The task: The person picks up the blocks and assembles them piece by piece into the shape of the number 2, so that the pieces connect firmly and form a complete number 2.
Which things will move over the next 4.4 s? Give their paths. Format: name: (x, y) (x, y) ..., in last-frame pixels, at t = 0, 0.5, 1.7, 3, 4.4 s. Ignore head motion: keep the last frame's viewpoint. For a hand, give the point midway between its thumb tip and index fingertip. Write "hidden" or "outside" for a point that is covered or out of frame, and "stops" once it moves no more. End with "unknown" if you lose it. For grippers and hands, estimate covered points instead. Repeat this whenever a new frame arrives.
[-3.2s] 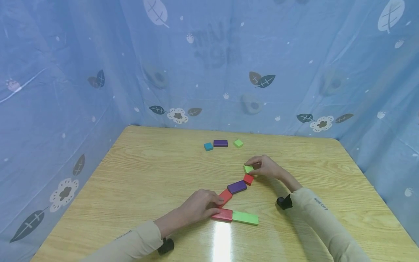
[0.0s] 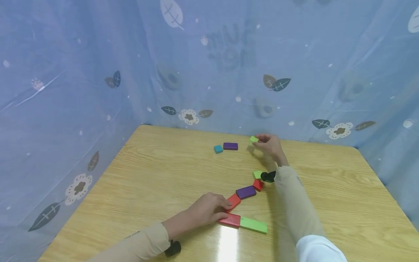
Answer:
small light green square block: (254, 139) (254, 142) (251, 153) (252, 164) (251, 167)
right hand: (256, 141) (255, 143) (252, 154) (254, 163) (253, 166)

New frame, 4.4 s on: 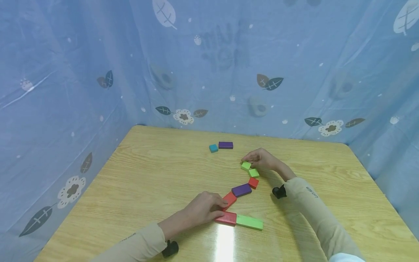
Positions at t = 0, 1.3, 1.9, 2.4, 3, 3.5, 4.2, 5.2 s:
right hand: (248, 164) (266, 165) (258, 156) (247, 141) (237, 137) (231, 141) (231, 146) (234, 149)

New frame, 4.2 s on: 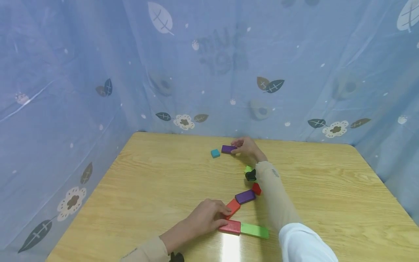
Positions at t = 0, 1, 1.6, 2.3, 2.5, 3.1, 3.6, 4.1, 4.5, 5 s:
purple rectangular block: (228, 149) (232, 152) (233, 164) (235, 167) stops
right hand: (233, 150) (236, 154) (236, 165) (238, 169) (238, 168) (239, 168) (250, 154) (275, 193) (268, 235) (265, 236)

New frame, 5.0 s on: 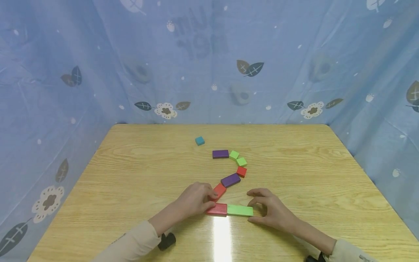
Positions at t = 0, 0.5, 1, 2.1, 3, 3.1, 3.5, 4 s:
small teal square block: (200, 140) (200, 140) (200, 140) (199, 141) (200, 145) (200, 147) (203, 155) (205, 158)
left hand: (217, 203) (215, 157) (190, 132) (199, 142) (201, 147) (201, 149) (205, 157) (207, 160)

